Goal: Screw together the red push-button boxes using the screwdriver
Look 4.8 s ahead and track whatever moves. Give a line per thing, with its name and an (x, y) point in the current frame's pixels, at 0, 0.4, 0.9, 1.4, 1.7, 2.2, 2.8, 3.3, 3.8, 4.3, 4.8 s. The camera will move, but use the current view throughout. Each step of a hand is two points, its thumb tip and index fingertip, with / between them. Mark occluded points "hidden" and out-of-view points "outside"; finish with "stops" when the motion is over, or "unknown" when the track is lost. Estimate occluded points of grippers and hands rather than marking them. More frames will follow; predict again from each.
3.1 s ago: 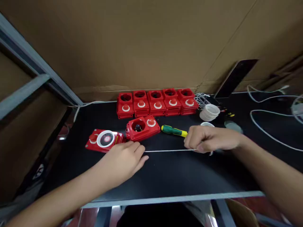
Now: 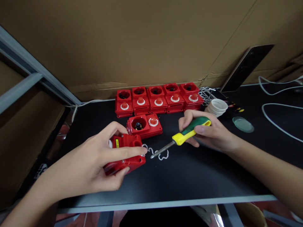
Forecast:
green and yellow screwdriver: (184, 136) (182, 139) (184, 140) (185, 139) (188, 141) (186, 142) (170, 152) (169, 150) (166, 155) stops
red push-button box with white-ringed dial: (122, 155) (124, 158) (124, 160) (124, 157) (124, 160) (125, 160) (128, 158) (129, 157) (126, 162) (128, 159) (128, 158)
left hand: (121, 162)/(144, 154) (121, 165)/(145, 152) (122, 166)/(146, 145) (120, 166)/(146, 154) (120, 169)/(147, 154) (122, 169)/(147, 154) (130, 163)/(143, 150) (132, 165)/(146, 154) (129, 172)/(135, 166) (133, 167)/(141, 162) (132, 166)/(139, 163)
right hand: (195, 130)/(186, 129) (196, 135)/(187, 132) (199, 137)/(189, 132) (199, 137)/(192, 133) (201, 139)/(194, 134) (199, 141)/(193, 136) (170, 155)/(175, 157) (170, 152)/(174, 149) (167, 161)/(167, 158) (166, 156)/(163, 158) (164, 158)/(163, 156)

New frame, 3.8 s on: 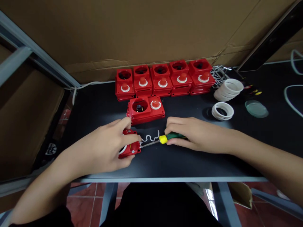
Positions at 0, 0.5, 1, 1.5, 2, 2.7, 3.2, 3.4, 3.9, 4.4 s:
green and yellow screwdriver: (166, 138) (167, 138) (167, 138) (168, 134) (167, 134) (167, 136) (169, 127) (169, 126) (166, 129) (165, 130)
red push-button box with white-ringed dial: (127, 144) (128, 141) (129, 140) (128, 139) (128, 139) (129, 138) (129, 138) (127, 136) (127, 138) (128, 139)
left hand: (129, 153)/(136, 147) (133, 148)/(142, 144) (132, 148)/(140, 144) (133, 147)/(139, 143) (132, 148)/(139, 144) (133, 146)/(141, 142) (133, 146)/(142, 142) (131, 144)/(140, 140) (130, 145)/(138, 143) (129, 146)/(136, 142)
right hand: (167, 143)/(167, 141) (167, 139)/(163, 140) (164, 140)/(163, 139) (166, 141)/(162, 132) (167, 138)/(163, 133) (165, 130)/(168, 136) (175, 114)/(169, 115) (177, 112)/(173, 115) (172, 117)/(168, 120) (170, 129)/(166, 126)

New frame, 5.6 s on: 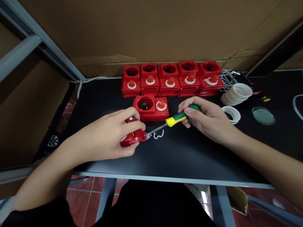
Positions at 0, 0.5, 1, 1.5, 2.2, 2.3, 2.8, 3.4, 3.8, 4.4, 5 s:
green and yellow screwdriver: (175, 119) (174, 119) (173, 120) (173, 120) (170, 125) (171, 126) (173, 129) (174, 132) (174, 133) (175, 134) (176, 135)
red push-button box with white-ringed dial: (132, 133) (131, 132) (131, 132) (131, 133) (130, 132) (130, 133) (130, 133) (132, 136) (131, 137) (130, 136) (137, 141)
left hand: (134, 139)/(142, 134) (135, 139)/(143, 134) (134, 139)/(142, 134) (134, 139)/(141, 134) (132, 140)/(139, 135) (133, 140)/(139, 136) (134, 139)/(140, 135) (135, 142)/(141, 140) (134, 142)/(140, 140) (140, 146)/(142, 135) (148, 142)/(145, 140)
right hand: (183, 109)/(182, 111) (182, 110)/(181, 112) (181, 110)/(180, 112) (179, 111)/(180, 113) (176, 125)/(171, 121) (176, 131)/(171, 121) (172, 135)/(169, 124) (171, 136)/(169, 131) (171, 140)/(168, 134) (171, 141)/(169, 135) (171, 145)/(171, 136)

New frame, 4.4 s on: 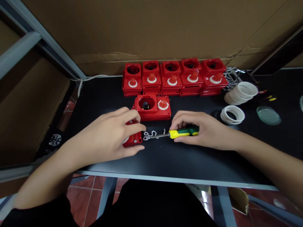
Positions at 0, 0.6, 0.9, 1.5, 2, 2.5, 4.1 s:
green and yellow screwdriver: (177, 133) (178, 134) (182, 133) (171, 145) (172, 147) (258, 84) (227, 108)
red push-button box with white-ringed dial: (131, 135) (138, 140) (130, 139) (115, 135) (114, 135) hidden hidden
white string: (154, 134) (154, 134) (154, 134) (154, 134) (154, 134) (154, 134) (179, 126)
left hand: (141, 145)/(143, 134) (149, 141)/(146, 139) (148, 139)/(146, 139) (157, 153)/(151, 156) (157, 153)/(150, 157) (150, 144)/(140, 143) unknown
right hand: (173, 140)/(171, 134) (172, 144)/(172, 135) (177, 141)/(179, 133) (154, 160)/(157, 153) (159, 162)/(158, 156) (213, 95)/(218, 98) (201, 109)/(199, 112)

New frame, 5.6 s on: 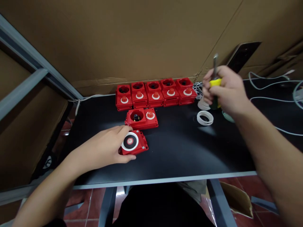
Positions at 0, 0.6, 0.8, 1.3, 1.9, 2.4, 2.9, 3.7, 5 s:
green and yellow screwdriver: (215, 84) (170, 130) (171, 124) (169, 120) (173, 109) (180, 111) (176, 109) (171, 110) (202, 104)
red push-button box with white-ringed dial: (132, 143) (140, 150) (140, 147) (142, 141) (144, 140) (144, 140) (145, 141) (145, 140) (174, 131)
red push-button box with open hole: (142, 118) (132, 118) (131, 113) stops
left hand: (131, 156)/(128, 142) (140, 165)/(143, 142) (141, 162)/(141, 139) (144, 155)/(141, 135) (145, 152)/(145, 133) (145, 152)/(145, 132) (144, 150)/(143, 139) (146, 152)/(144, 139) (174, 141)/(174, 121)
right hand: (205, 94)/(207, 79) (173, 135)/(156, 132) (172, 130)/(157, 126) (169, 126)/(157, 114) (173, 116)/(174, 103) (184, 99)/(181, 94) (181, 101)/(179, 96) (167, 112)/(167, 104) (201, 92)/(197, 94)

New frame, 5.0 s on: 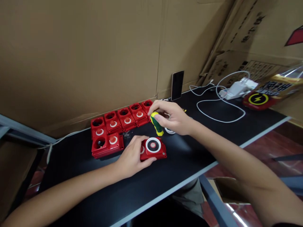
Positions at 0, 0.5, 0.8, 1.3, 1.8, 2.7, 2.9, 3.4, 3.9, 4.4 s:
green and yellow screwdriver: (157, 124) (171, 121) (174, 120) (173, 121) (173, 121) (171, 121) (171, 119) (169, 118) (164, 120) (161, 118)
right hand: (153, 116)/(152, 118) (181, 95)/(170, 113) (195, 94)/(177, 110) (187, 100)/(173, 115) (190, 99)/(174, 113) (169, 122)/(165, 120) (163, 124)/(161, 111) (158, 130)/(157, 107) (158, 132)/(157, 116) (155, 133)/(154, 119)

